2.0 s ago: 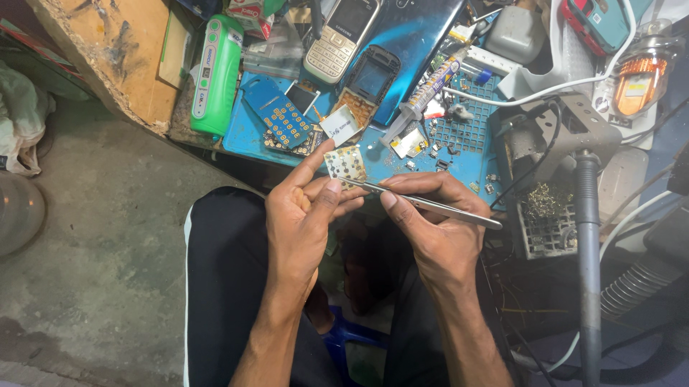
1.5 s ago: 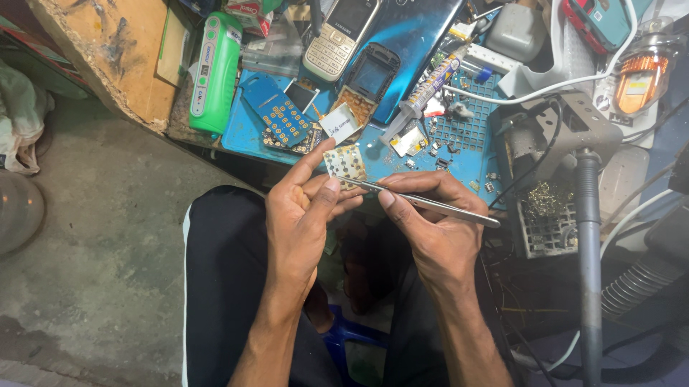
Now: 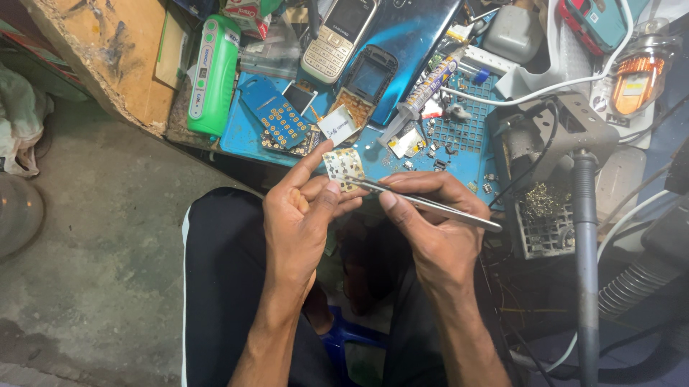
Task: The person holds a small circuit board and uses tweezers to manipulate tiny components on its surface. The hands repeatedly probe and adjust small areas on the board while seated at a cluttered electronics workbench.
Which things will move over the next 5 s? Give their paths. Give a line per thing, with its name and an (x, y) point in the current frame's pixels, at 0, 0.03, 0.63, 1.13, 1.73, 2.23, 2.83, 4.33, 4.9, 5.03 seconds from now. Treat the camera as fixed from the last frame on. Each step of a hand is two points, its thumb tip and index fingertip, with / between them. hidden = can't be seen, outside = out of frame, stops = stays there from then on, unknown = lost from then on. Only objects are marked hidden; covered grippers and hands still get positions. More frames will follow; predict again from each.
metal tweezers: (423, 203) (426, 201) (442, 198) (424, 205) (421, 205) stops
right hand: (388, 196)/(398, 185) (390, 194)/(400, 184) (410, 187)/(423, 179) (390, 201)/(399, 192) stops

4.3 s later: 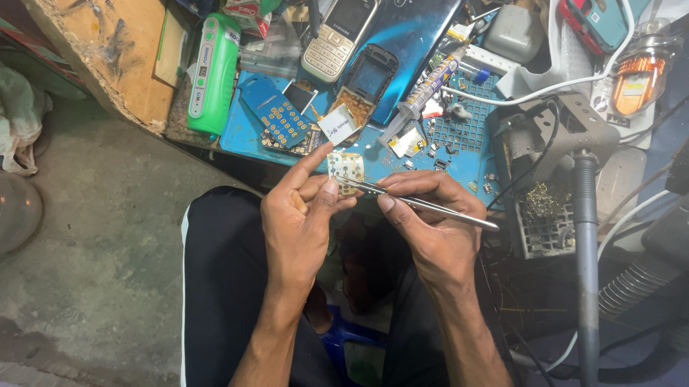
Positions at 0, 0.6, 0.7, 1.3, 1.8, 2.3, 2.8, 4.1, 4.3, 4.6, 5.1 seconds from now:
right hand: (386, 201)/(393, 190) (386, 200)/(393, 190) (386, 200)/(395, 188) (386, 200)/(395, 193) (380, 208)/(384, 201) (385, 209)/(389, 200) (383, 207)/(389, 198) (394, 201)/(406, 192) (393, 203)/(403, 196) (390, 204)/(398, 196) (388, 203)/(396, 196)

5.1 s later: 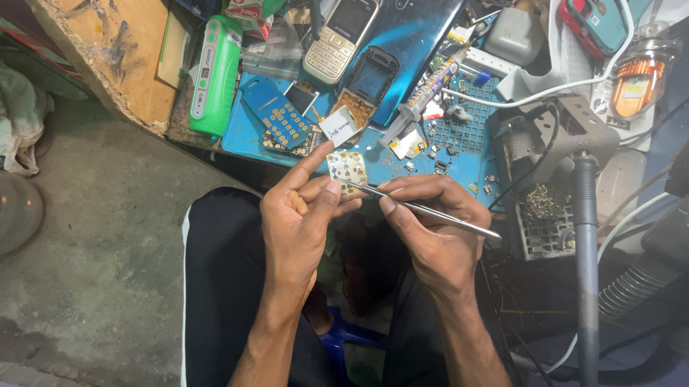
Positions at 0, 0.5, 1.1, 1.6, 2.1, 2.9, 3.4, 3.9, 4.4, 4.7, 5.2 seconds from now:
small white keypad circuit board with metal dots: (348, 173) (344, 172) (331, 173) (331, 172) (331, 171) (332, 172) (332, 172) (333, 173) (343, 174) (348, 174) (349, 177)
metal tweezers: (421, 209) (438, 206) (439, 199) (430, 190) (430, 196) (425, 192) (425, 189) (441, 190) (422, 197) stops
left hand: (340, 181)/(332, 143) (336, 182)/(329, 143) (321, 181)/(317, 143) (323, 180)/(317, 143) (322, 182)/(316, 142) (321, 181)/(317, 143) (323, 180)/(317, 143) (323, 180)/(319, 143) (336, 182)/(330, 141) (339, 182)/(335, 143) (340, 184)/(337, 144)
right hand: (388, 203)/(396, 196) (398, 193)/(413, 185) (405, 182)/(415, 174) (400, 176)/(410, 169) (399, 177)/(407, 171) (395, 176)/(404, 167) (396, 174)/(403, 167) (409, 179)/(424, 170) (392, 191)/(394, 183) (396, 187)/(399, 180) (397, 184)/(399, 178)

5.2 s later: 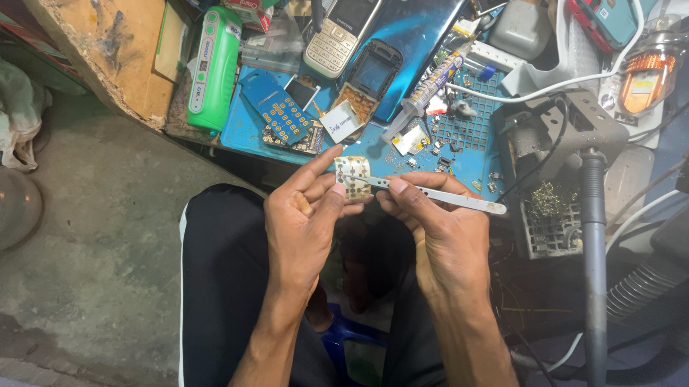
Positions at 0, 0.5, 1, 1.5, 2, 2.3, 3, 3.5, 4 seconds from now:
left hand: (344, 184)/(341, 144) (345, 185)/(342, 145) (343, 187)/(342, 146) (341, 184)/(338, 143) (341, 184)/(338, 144) (341, 183)/(338, 143) (341, 179)/(338, 142) (339, 180)/(336, 141) (333, 182)/(322, 166)
right hand: (401, 185)/(403, 178) (406, 180)/(406, 176) (413, 177)/(414, 175) (399, 186)/(408, 178) (392, 188)/(403, 177) (393, 188)/(401, 177) (393, 179)/(400, 172) stops

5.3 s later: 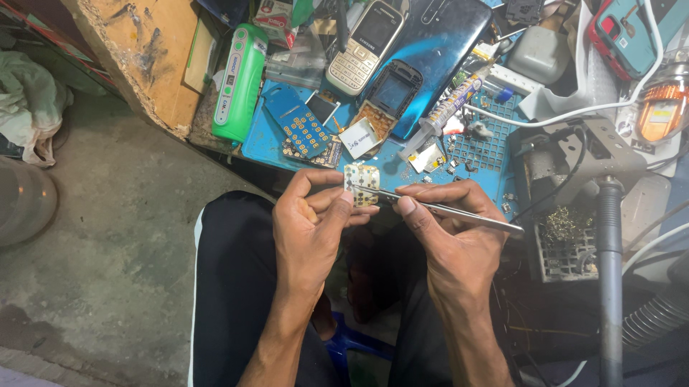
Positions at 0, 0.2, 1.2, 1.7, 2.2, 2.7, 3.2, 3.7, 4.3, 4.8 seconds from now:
left hand: (349, 190)/(346, 176) (350, 190)/(345, 176) (351, 191)/(348, 175) (350, 189)/(350, 175) (353, 190)/(351, 175) (353, 189)/(350, 174) (353, 189)/(352, 172) (353, 189)/(355, 175) stops

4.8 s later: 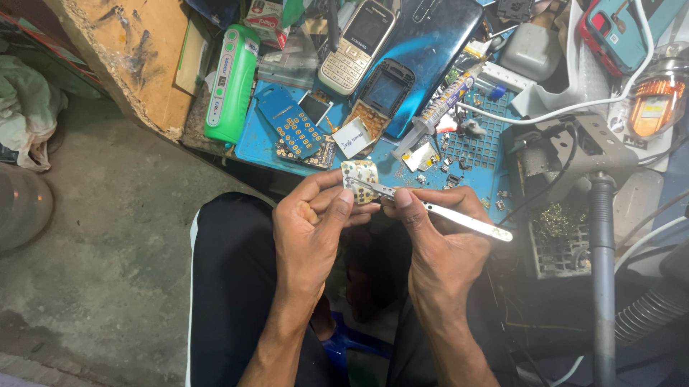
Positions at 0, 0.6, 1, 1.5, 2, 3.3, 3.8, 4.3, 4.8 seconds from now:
small white keypad circuit board with metal dots: (361, 182) (358, 181) (349, 178) (325, 172) (324, 172) (325, 172) (337, 176) (341, 175) (347, 179)
metal tweezers: (431, 209) (436, 206) (455, 204) (457, 209) (437, 209) stops
left hand: (349, 189)/(355, 173) (346, 190)/(348, 169) (339, 188)/(338, 163) (318, 182)/(322, 162) (315, 183)/(319, 164) (316, 182)/(320, 163) (328, 185)/(330, 162) (331, 185)/(333, 161) (338, 186)/(337, 162)
right hand: (405, 195)/(419, 198) (411, 192)/(421, 195) (431, 189)/(443, 189) (426, 191)/(442, 187) (406, 196)/(419, 190) (409, 199)/(423, 191) (413, 198)/(423, 192) (415, 198)/(419, 196) (415, 196)/(418, 195)

